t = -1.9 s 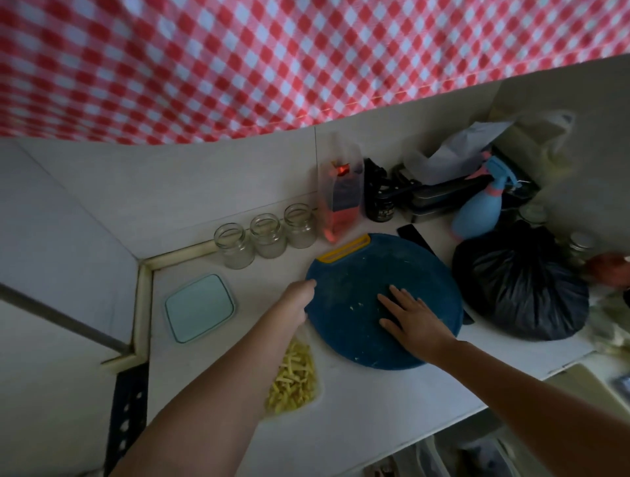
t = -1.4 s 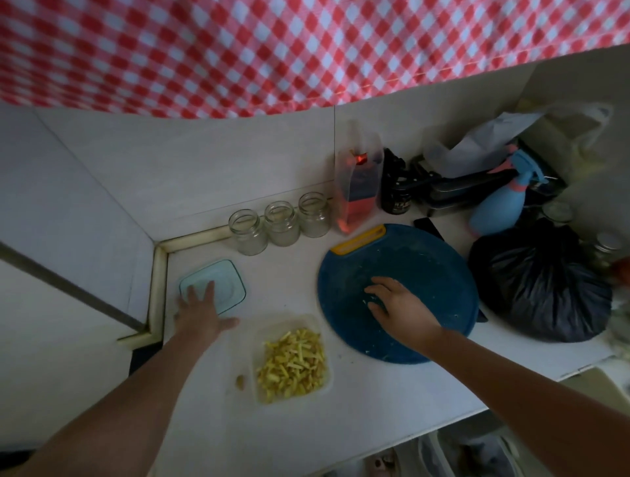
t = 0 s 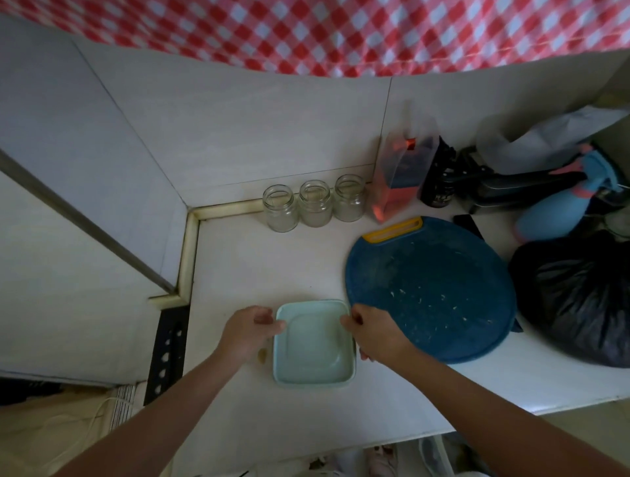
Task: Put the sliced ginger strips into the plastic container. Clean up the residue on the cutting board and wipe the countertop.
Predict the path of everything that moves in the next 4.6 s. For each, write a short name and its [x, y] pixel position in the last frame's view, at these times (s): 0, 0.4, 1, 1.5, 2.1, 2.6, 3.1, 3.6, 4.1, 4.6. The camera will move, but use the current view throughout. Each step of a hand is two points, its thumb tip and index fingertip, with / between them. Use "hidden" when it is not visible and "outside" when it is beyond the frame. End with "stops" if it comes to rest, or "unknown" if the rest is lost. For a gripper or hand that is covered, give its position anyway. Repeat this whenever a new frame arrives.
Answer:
round blue cutting board with yellow handle: [430, 288] [430, 288] [430, 288] [430, 288] [430, 288] [430, 288] [422, 289] [434, 285] [559, 383] outside
mint green square lid: [314, 342] [314, 326] [300, 271] [284, 259] [233, 249] [213, 233] [217, 235] [217, 235] [217, 235] hidden
clear plastic container of ginger strips: [314, 349] [314, 332] [300, 277] [283, 265] [232, 257] [213, 240] [219, 240] [219, 240] [219, 240] hidden
left hand: [290, 325]/[278, 322] [283, 303]/[282, 304] [260, 245]/[285, 252] [234, 231]/[262, 249] [214, 255]/[220, 268] [232, 257]/[229, 252] [364, 268]/[357, 273] [366, 254]/[363, 262] [535, 283]/[541, 300] outside/[629, 364]
right hand: [345, 315]/[357, 329] [340, 304]/[347, 316] [334, 225]/[331, 211] [315, 205]/[307, 240] [300, 263]/[300, 267] [377, 277]/[369, 271] [488, 321]/[494, 335] [519, 328]/[524, 313] outside outside

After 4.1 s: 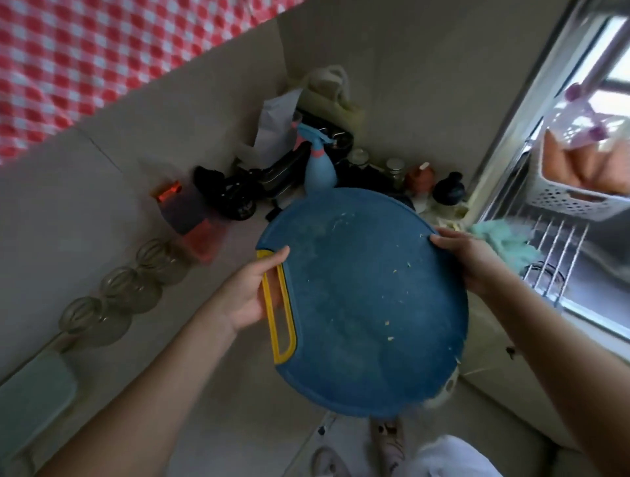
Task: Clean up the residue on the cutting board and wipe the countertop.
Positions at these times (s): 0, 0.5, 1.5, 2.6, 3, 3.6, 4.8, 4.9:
round blue cutting board with yellow handle: [362, 301] [408, 272] [393, 287] [393, 287] [392, 298] [400, 299] [408, 290] [408, 285]
left hand: [292, 252]/[311, 257] [382, 253]/[382, 260] [375, 270]/[374, 281] [373, 265]/[381, 267] [380, 274]/[369, 282] [382, 286]/[369, 302] [399, 274]/[369, 290] [396, 273]/[369, 288]
right hand: [426, 240]/[414, 229] [402, 300]/[413, 265] [439, 326]/[450, 320] [381, 282]/[382, 251] [433, 303]/[449, 297] [414, 259]/[430, 233] [455, 235]/[473, 218] [457, 267]/[458, 270]

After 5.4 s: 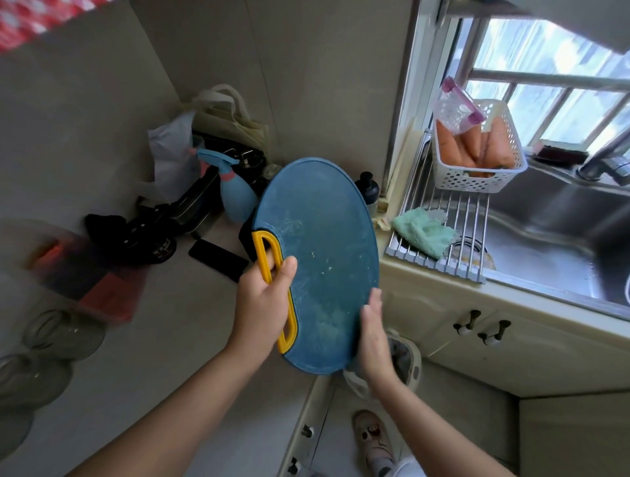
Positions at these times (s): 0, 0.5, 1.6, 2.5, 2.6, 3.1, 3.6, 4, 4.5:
round blue cutting board with yellow handle: [316, 265] [320, 275] [293, 277] [41, 426] outside outside outside outside outside
small ginger scrap: hidden hidden hidden outside outside outside outside outside [212, 407]
left hand: [293, 254]/[288, 269] [297, 261]/[297, 283] [257, 265]/[268, 275] outside outside outside outside outside outside
right hand: [365, 304]/[373, 285] [353, 298]/[359, 273] [407, 322]/[400, 304] [227, 392]/[227, 368] [186, 461]/[185, 431] outside outside outside [184, 427]/[194, 377]

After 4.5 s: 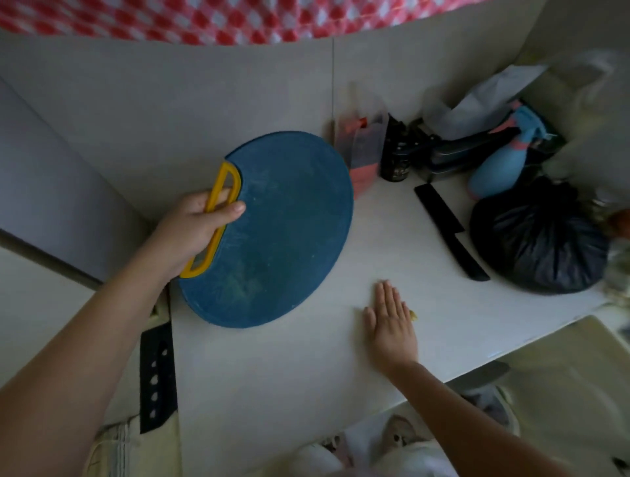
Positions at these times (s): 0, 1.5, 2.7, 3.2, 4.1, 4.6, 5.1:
round blue cutting board with yellow handle: [268, 229] [356, 308] [390, 311] [411, 302] [399, 260] [315, 263] [277, 274]
green cleaning cloth: outside outside outside outside outside [509, 315] [384, 358]
left hand: [244, 204]/[249, 192] [326, 262]/[329, 259] [360, 264]/[356, 264] [377, 253]/[385, 259] [354, 232]/[357, 238] [270, 248]/[280, 245] [227, 275]/[237, 272]
right hand: [369, 308]/[381, 281] [466, 385]/[450, 361] [574, 401]/[553, 385] outside outside [495, 334]/[493, 310] [390, 370]/[376, 374]

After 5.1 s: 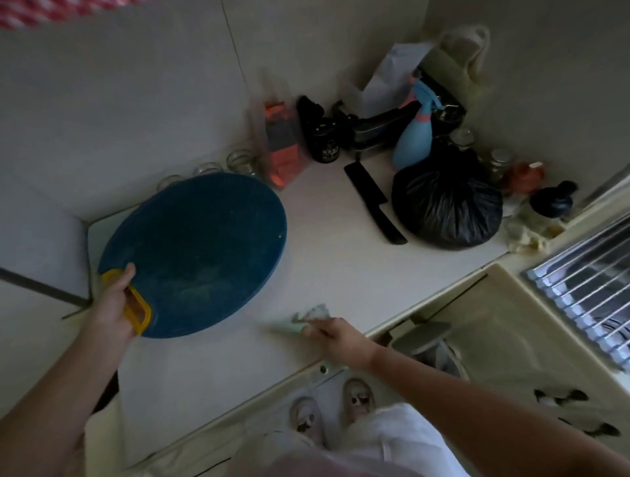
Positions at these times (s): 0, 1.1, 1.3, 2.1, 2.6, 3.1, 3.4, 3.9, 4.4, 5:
round blue cutting board with yellow handle: [193, 255] [142, 231] [129, 224] [110, 201] [132, 226] [199, 242] [210, 254] [202, 264] [195, 280] [302, 233]
green cleaning cloth: [302, 321] [354, 243] [329, 215] [145, 294] [202, 362] [305, 298] [321, 248] [340, 359] [316, 367] [436, 278]
left hand: [138, 260]/[149, 256] [80, 248]/[92, 246] [60, 240]/[76, 240] [31, 243]/[46, 246] [61, 268]/[77, 270] [133, 263]/[144, 262] [148, 269]/[156, 268] [136, 280]/[146, 278] [128, 293]/[138, 290] [249, 220]/[265, 220]
right hand: [306, 330]/[297, 335] [343, 260]/[350, 242] [315, 228]/[322, 209] [151, 317]/[127, 308] [222, 381]/[196, 385] [315, 299]/[298, 300] [327, 258]/[320, 237] [365, 342]/[327, 352] [334, 357]/[319, 373] [443, 236]/[432, 262]

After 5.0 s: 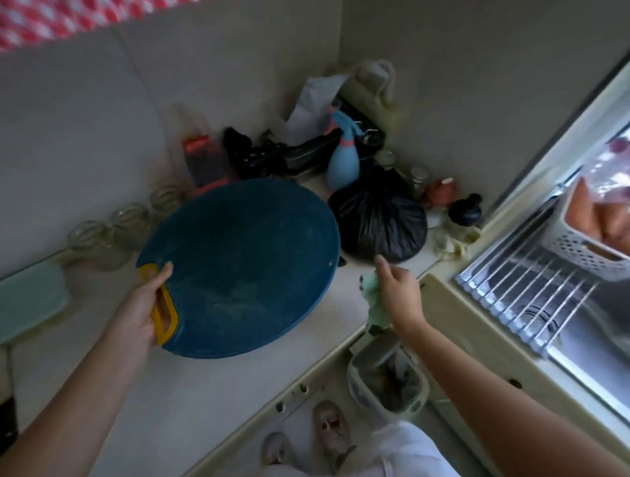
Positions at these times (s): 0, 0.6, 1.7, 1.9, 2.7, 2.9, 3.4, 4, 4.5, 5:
round blue cutting board with yellow handle: [238, 268] [279, 249] [328, 226] [346, 235] [364, 265] [369, 260] [378, 273] [375, 271] [387, 275] [385, 267]
green cleaning cloth: [375, 299] [535, 298] [517, 284] stops
crumpled white paper tissue: [450, 247] [450, 247] [323, 274] [308, 283] [484, 332] [431, 291] [453, 344] [439, 315] [364, 238] [470, 336]
left hand: [179, 261]/[193, 261] [230, 225]/[239, 224] [290, 207]/[310, 210] [306, 217]/[324, 225] [332, 234]/[343, 228] [346, 237]/[357, 233] [352, 242]/[361, 242] [360, 241]/[358, 251] [356, 281]/[371, 266] [347, 271]/[364, 254]
right hand: [379, 255]/[373, 280] [496, 265]/[497, 259] [322, 276]/[332, 278] [309, 294]/[305, 294] [482, 330]/[483, 329] [424, 304]/[427, 302] [465, 343]/[460, 355] [432, 315]/[425, 322] [358, 249]/[354, 248] [474, 341]/[468, 339]

